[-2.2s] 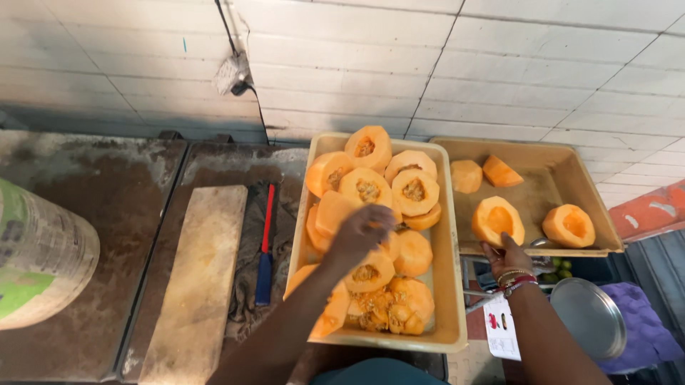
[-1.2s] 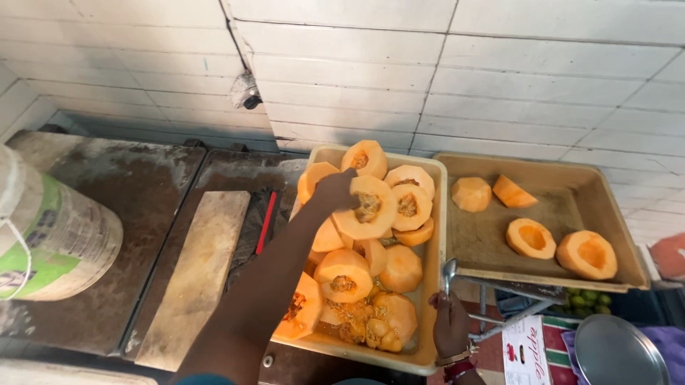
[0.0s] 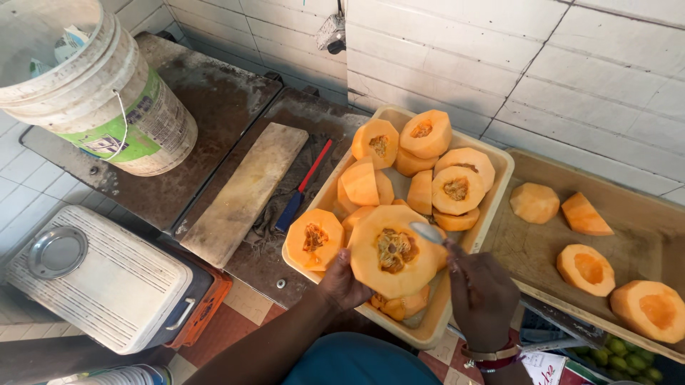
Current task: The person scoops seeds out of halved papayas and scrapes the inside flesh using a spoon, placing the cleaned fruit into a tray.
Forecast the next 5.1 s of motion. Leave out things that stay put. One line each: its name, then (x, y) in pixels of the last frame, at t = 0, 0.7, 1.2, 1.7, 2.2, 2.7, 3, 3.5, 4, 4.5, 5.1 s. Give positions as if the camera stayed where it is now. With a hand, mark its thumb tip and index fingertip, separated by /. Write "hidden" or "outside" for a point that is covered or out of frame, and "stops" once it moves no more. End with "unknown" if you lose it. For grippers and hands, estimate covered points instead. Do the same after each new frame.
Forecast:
peeled papaya half: (394, 251) (395, 255) (388, 247) (378, 243) (380, 253) (388, 249) (382, 250) (379, 251) (370, 248) (373, 253) (381, 231)
metal spoon: (432, 236) (405, 248) (400, 240) (398, 232) (401, 244) (407, 262) hidden hidden hidden (412, 246) (390, 238)
left hand: (339, 252)/(385, 235) (341, 247)/(394, 234) (338, 240)/(385, 225) (326, 239)/(367, 209) (336, 239)/(367, 215) (336, 236)/(385, 226) (346, 253)/(368, 216) (347, 253)/(372, 218) (345, 269)/(364, 209) (340, 281)/(362, 207) (338, 252)/(370, 220)
right hand: (453, 262)/(451, 244) (443, 271)/(416, 245) (438, 267)/(410, 237) (429, 269)/(410, 237) (412, 263)/(411, 255) (411, 272)/(418, 273) (417, 291)/(419, 284) (405, 295)/(409, 291) (391, 267)/(390, 276) (423, 245)/(414, 261) (407, 265)/(386, 236)

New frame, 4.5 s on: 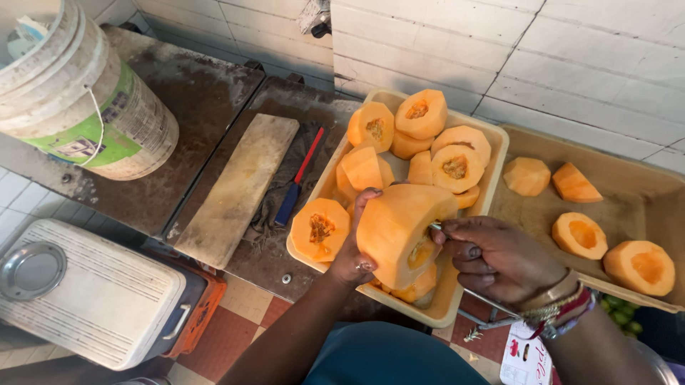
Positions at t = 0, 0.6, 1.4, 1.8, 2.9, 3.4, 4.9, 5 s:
peeled papaya half: (405, 233) (401, 212) (401, 210) (364, 181) (405, 190) (399, 178) (398, 225) (395, 245)
metal spoon: (436, 226) (412, 219) (423, 219) (413, 214) (409, 223) (418, 213) (471, 231) (468, 229)
left hand: (371, 264)/(380, 190) (359, 237)/(384, 204) (395, 250)/(371, 179) (355, 207)/(338, 175) (391, 208)/(360, 168) (383, 202)/(345, 156) (346, 203)/(394, 168) (371, 213)/(426, 196)
right hand: (447, 223)/(439, 240) (431, 244)/(408, 217) (427, 224)/(418, 213) (433, 230)/(418, 221) (439, 246)/(426, 226) (440, 239)/(428, 214) (480, 258)/(471, 248) (480, 257)/(471, 252)

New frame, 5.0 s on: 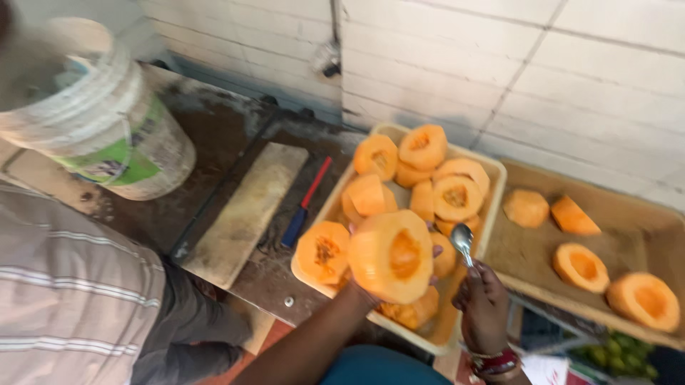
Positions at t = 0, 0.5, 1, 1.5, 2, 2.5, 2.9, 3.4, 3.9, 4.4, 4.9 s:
peeled papaya half: (393, 256) (393, 244) (414, 241) (390, 218) (386, 206) (394, 204) (394, 198) (389, 189) (400, 191) (401, 193) (408, 193)
metal spoon: (463, 244) (455, 262) (441, 234) (458, 228) (389, 214) (404, 207) (397, 224) (414, 230) (417, 213) (418, 202) (420, 212)
left hand: (370, 224)/(421, 210) (344, 234)/(392, 232) (380, 237)/(392, 213) (381, 245)/(391, 219) (382, 246)/(379, 208) (389, 243)/(388, 208) (387, 235)/(387, 198) (379, 229)/(371, 187) (389, 234)/(390, 193) (393, 227)/(385, 190) (406, 224)/(380, 184)
right hand: (475, 271)/(467, 267) (465, 284)/(462, 274) (442, 259)/(435, 251) (464, 251)/(460, 240) (400, 237)/(392, 213) (420, 238)/(415, 215) (429, 256)/(413, 226) (438, 260)/(424, 231) (443, 252)/(428, 220) (442, 240)/(427, 206) (440, 249)/(431, 218)

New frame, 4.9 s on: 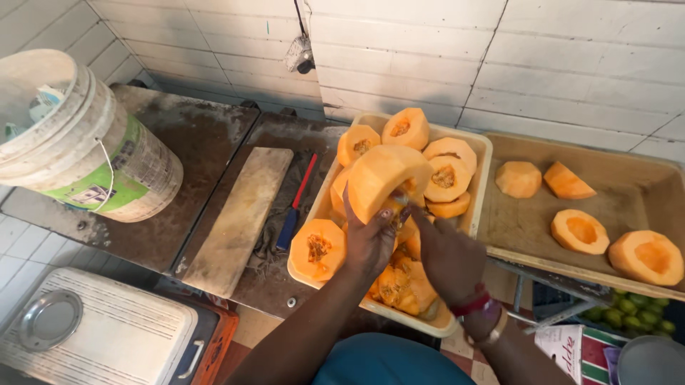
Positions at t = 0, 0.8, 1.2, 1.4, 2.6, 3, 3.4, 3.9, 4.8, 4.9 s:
peeled papaya half: (389, 182) (386, 179) (382, 183) (374, 186) (364, 208) (449, 250) (519, 223) (535, 202) stops
peeled papaya half: (373, 233) (373, 233) (373, 233) (373, 233) (373, 233) (373, 233) (373, 233) (373, 221) (407, 216) (387, 224)
metal spoon: (402, 200) (411, 212) (413, 235) (417, 237) (441, 244) (519, 232) (590, 222) (491, 224) (466, 194) (456, 194)
left hand: (389, 213)/(362, 176) (379, 199)/(370, 172) (370, 197)/(380, 184) (361, 201)/(378, 188) (357, 222)/(364, 212) (433, 255)/(427, 237) (370, 191)/(369, 180) (374, 221)/(386, 207) (362, 228)/(405, 212) (341, 235)/(398, 216)
right hand: (426, 235)/(414, 205) (442, 245)/(427, 219) (447, 258)/(430, 235) (451, 258)/(433, 237) (454, 267)/(452, 267) (464, 256)/(464, 246) (536, 230)/(565, 235) (493, 248)/(482, 258) (469, 226)/(448, 227) (461, 228)/(445, 229)

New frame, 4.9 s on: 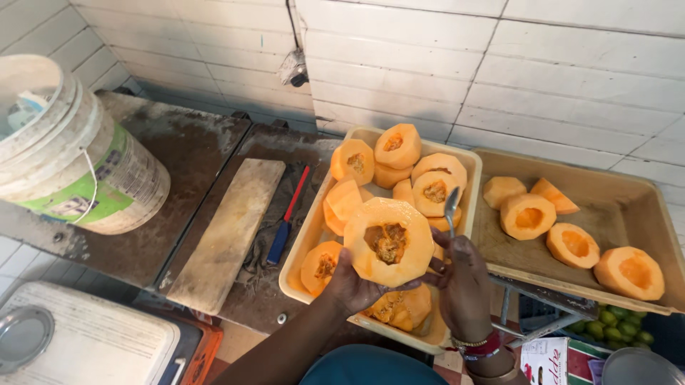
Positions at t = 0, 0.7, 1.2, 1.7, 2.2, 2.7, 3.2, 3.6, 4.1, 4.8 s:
peeled papaya half: (389, 242) (376, 245) (374, 250) (376, 253) (366, 250) (357, 249) (360, 250) (374, 250) (370, 254) (385, 268)
metal spoon: (452, 209) (400, 231) (391, 239) (398, 237) (395, 227) (394, 227) (403, 260) (407, 277) (391, 284) (398, 268)
left hand: (335, 248)/(392, 229) (355, 263)/(385, 232) (360, 264)/(373, 224) (365, 272)/(372, 224) (368, 272)/(354, 215) (373, 281)/(345, 210) (384, 287)/(344, 217) (386, 291)/(352, 222) (348, 285)/(361, 215) (381, 308)/(380, 232)
right hand: (457, 243)/(440, 244) (443, 260)/(418, 233) (432, 266)/(400, 241) (441, 253)/(407, 234) (436, 251)/(412, 227) (423, 256)/(412, 234) (409, 268)/(407, 265) (414, 276)/(415, 290) (402, 297)/(403, 286) (413, 274)/(410, 289)

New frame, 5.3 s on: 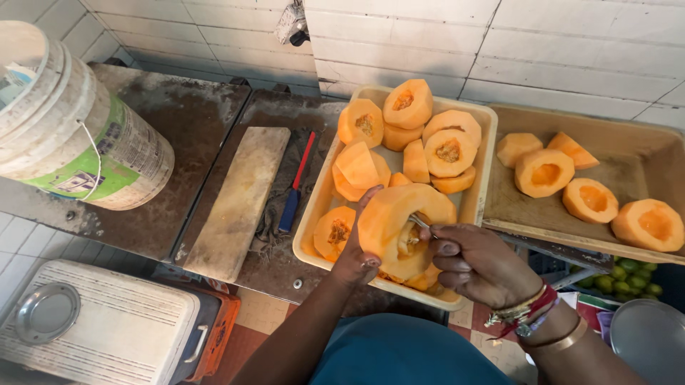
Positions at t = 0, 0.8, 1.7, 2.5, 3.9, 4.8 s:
peeled papaya half: (406, 229) (395, 213) (402, 197) (413, 177) (402, 152) (407, 170)
metal spoon: (418, 222) (405, 203) (409, 185) (427, 180) hidden hidden
left hand: (377, 258)/(384, 186) (381, 239)/(374, 180) (389, 223)/(391, 193) (411, 208)/(387, 160) (378, 172)/(398, 164) (395, 197)/(390, 163)
right hand: (441, 228)/(426, 239) (425, 230)/(411, 205) (435, 215)/(423, 187) (437, 191)/(435, 187) (412, 185)/(417, 161) (429, 205)/(426, 165)

